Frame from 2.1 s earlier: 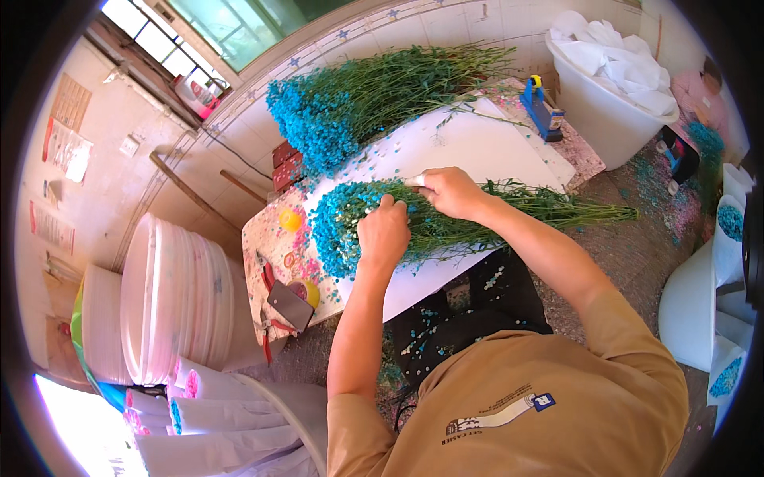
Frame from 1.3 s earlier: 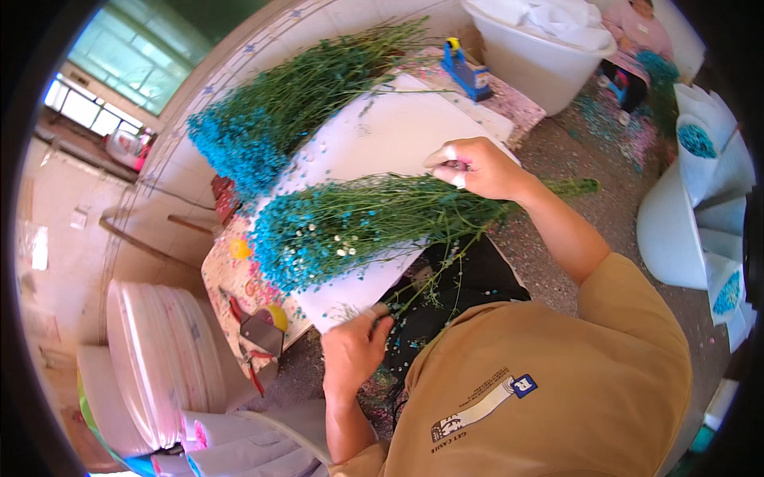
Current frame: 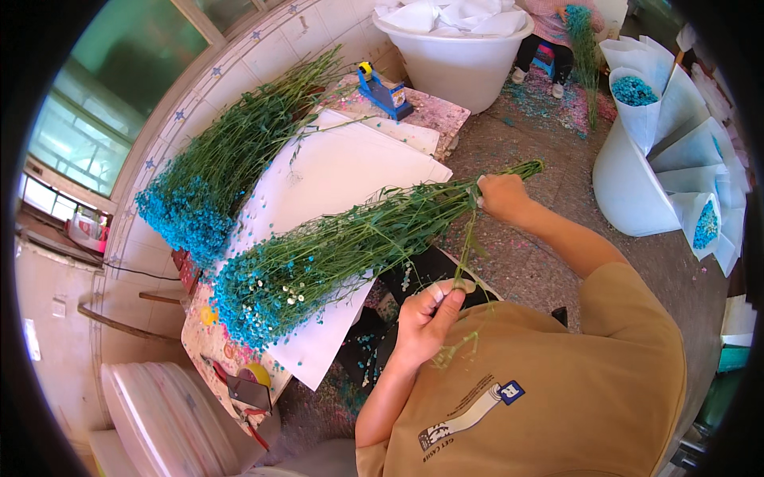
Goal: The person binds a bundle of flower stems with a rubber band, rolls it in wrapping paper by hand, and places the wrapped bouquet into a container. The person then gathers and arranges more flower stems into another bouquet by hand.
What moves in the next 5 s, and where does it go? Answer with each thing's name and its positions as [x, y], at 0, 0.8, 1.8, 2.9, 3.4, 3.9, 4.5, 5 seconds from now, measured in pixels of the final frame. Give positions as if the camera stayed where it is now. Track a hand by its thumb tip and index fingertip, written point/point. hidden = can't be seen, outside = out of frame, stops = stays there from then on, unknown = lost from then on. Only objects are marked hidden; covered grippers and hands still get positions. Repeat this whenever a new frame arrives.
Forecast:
bundle of blue baby's breath flowers: [346, 248] [326, 260] [329, 256] [307, 272] [306, 272] [305, 273] [302, 281] [311, 280]
left hand: [461, 294]/[470, 286] [474, 289]/[483, 283] [477, 306]/[483, 299] [257, 320]/[258, 322] [298, 359]/[292, 361] [268, 345]/[269, 345] [311, 347]/[297, 348] [312, 365]/[308, 363]
right hand: [479, 202]/[487, 188] [497, 190]/[497, 177] [501, 172]/[505, 171] [290, 286]/[283, 281] [320, 299]/[288, 277] [305, 256]/[302, 255] [334, 291]/[314, 286] [344, 310]/[331, 307]

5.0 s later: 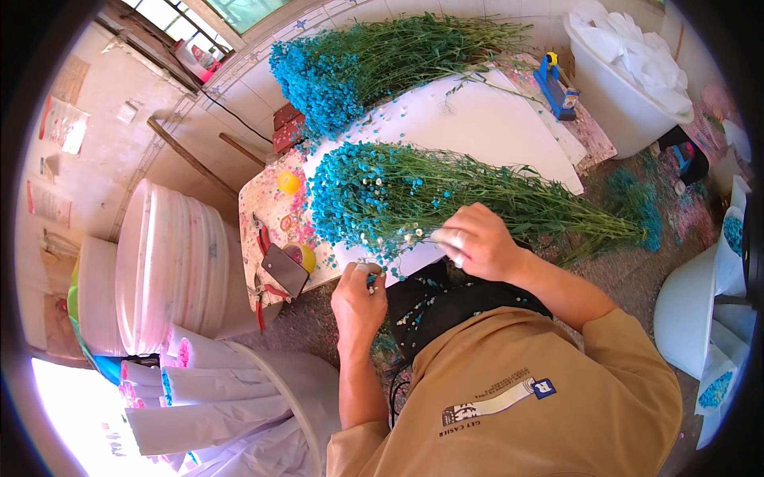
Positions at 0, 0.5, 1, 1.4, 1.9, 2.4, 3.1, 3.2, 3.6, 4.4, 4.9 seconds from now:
bundle of blue baby's breath flowers: [432, 199] [432, 202] [431, 201] [430, 199] [432, 198] [429, 197] [427, 199] [425, 198] [427, 199] [423, 210] [449, 201]
left hand: [380, 276]/[378, 271] [372, 271]/[370, 265] [296, 250]/[294, 246] [395, 235]/[399, 222] [327, 275]/[322, 261] [372, 226]/[365, 226] [297, 263]/[297, 260] [309, 262]/[306, 253] [370, 197]/[362, 198] [407, 249]/[396, 237] [423, 251]/[415, 254]
right hand: [447, 243]/[441, 233] [438, 243]/[439, 239] [439, 243]/[441, 241] [437, 236]/[431, 218] [436, 225]/[437, 218] [419, 240]/[410, 216] [418, 234]/[414, 229] [418, 236]/[413, 230] [423, 248]/[409, 236] [467, 224]/[448, 178] [490, 265]/[482, 213]

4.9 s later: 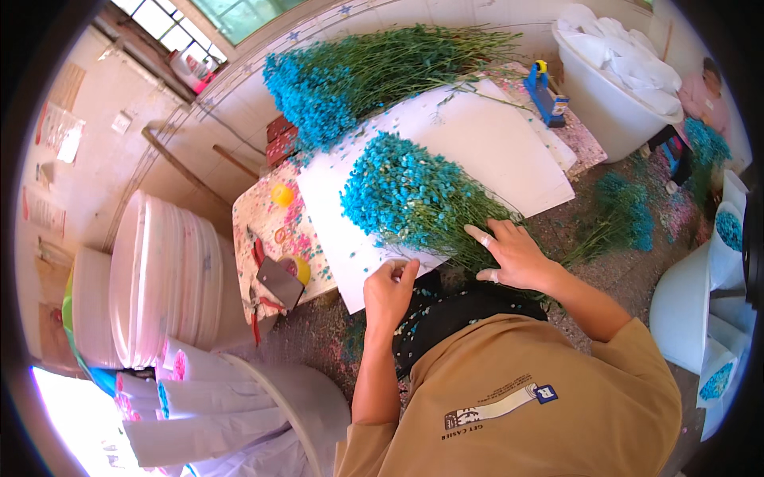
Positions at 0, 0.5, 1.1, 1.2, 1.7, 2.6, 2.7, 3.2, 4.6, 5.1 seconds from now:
bundle of blue baby's breath flowers: [439, 212] [433, 214] [431, 218] [430, 219] [430, 218] [440, 226] [442, 226] [442, 225] [453, 220] [448, 233]
thin green sprig: hidden hidden hidden hidden hidden [445, 301] [446, 304] [420, 325] hidden hidden
left hand: [415, 263]/[407, 267] [394, 243]/[387, 250] [343, 302]/[338, 305] [328, 304]/[324, 303] [400, 264]/[395, 260] [438, 307]/[435, 301] [436, 308]/[435, 304] [380, 341]/[381, 339] [427, 268]/[411, 250] [409, 284]/[400, 276]
right hand: [482, 274]/[472, 223] [483, 271]/[471, 230] [460, 276]/[450, 246] [461, 278]/[451, 247] [451, 289]/[441, 260] [463, 302]/[464, 294] [468, 302]/[470, 297] [467, 292]/[467, 284] [512, 190]/[500, 151] [481, 181]/[476, 165]

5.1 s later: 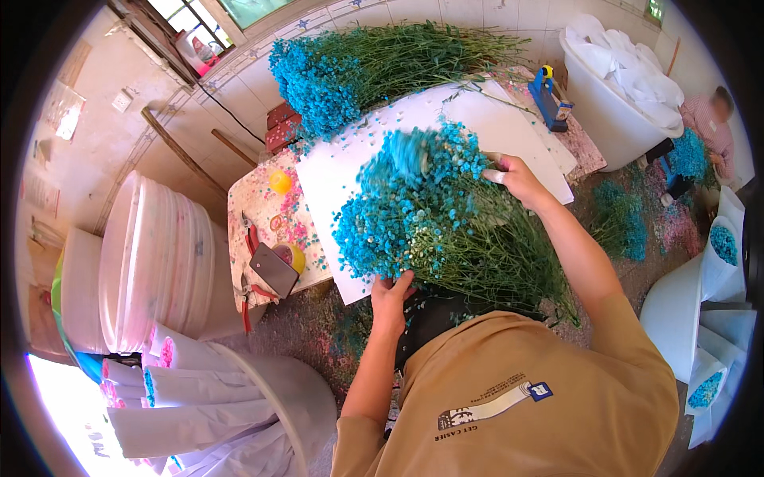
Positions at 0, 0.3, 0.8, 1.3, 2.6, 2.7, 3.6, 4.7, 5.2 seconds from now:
small sprig with white blossoms: [420, 248] [420, 248] [472, 307] [442, 278] [430, 260] [428, 259] [404, 296] [332, 343] hidden
left hand: [409, 275]/[399, 267] [400, 284]/[391, 275] [470, 318]/[471, 318] [449, 283]/[448, 280] [441, 291]/[441, 282] [441, 286]/[440, 276] [408, 302]/[407, 304] [269, 323]/[271, 317] [398, 275]/[392, 256]
right hand: [487, 178]/[483, 163] [509, 176]/[514, 151] [511, 258]/[512, 249] [509, 287]/[508, 284] [484, 244]/[478, 220] [480, 253]/[475, 237] [477, 256]/[472, 247] [462, 263]/[455, 244] [389, 232]/[385, 223]

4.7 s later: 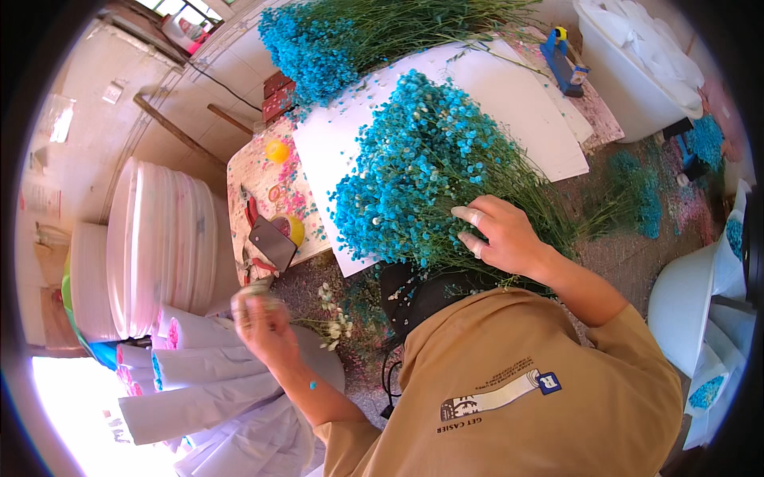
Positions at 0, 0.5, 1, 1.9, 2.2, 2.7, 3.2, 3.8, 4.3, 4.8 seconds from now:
bundle of blue baby's breath flowers: [448, 191] [435, 185] [431, 186] [427, 184] [428, 182] [427, 184] [430, 180] stops
left hand: [261, 305]/[264, 299] [394, 250]/[388, 229] [389, 238]/[383, 224] [375, 206]/[376, 200] [316, 217]/[313, 215] [364, 230]/[359, 231] [338, 207]/[344, 199] [328, 213]/[333, 209] [360, 216]/[363, 215] [318, 207]/[321, 194]
right hand: [465, 235]/[457, 214] [386, 201]/[381, 191] [390, 202]/[384, 190] [401, 193]/[403, 186] [394, 200]/[396, 193] [397, 199]/[396, 192] [392, 245]/[381, 240] [394, 254]/[383, 246] stops

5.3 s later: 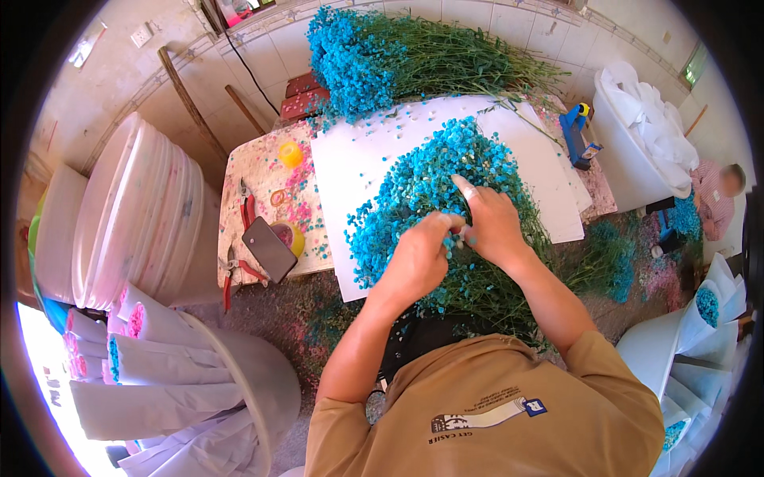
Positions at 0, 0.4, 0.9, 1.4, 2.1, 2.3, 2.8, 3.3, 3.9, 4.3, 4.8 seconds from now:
bundle of blue baby's breath flowers: [454, 227] [465, 228] [474, 225] [470, 230] [462, 228] [463, 227] [461, 227] [463, 228] [465, 225] [467, 233] [469, 245]
small sprig with pale buds: hidden hidden hidden hidden hidden [452, 236] [350, 196] hidden hidden hidden hidden
left hand: [439, 244]/[461, 226] [424, 284]/[446, 264] [443, 240]/[445, 236] [443, 249]/[459, 239] [455, 263]/[468, 249] [438, 235]/[442, 230] [300, 163]/[312, 162] [445, 172]/[430, 171] [327, 230]/[332, 233] [412, 321]/[403, 300] [443, 290]/[424, 279]
right hand: [465, 211]/[464, 178] [510, 173]/[510, 154] [490, 254]/[485, 239] [479, 260]/[480, 254] [492, 246]/[495, 245] [485, 250]/[489, 245] [467, 253]/[468, 220] [480, 238]/[490, 189] [507, 234]/[498, 204] [500, 201]/[505, 168] [499, 238]/[507, 190]

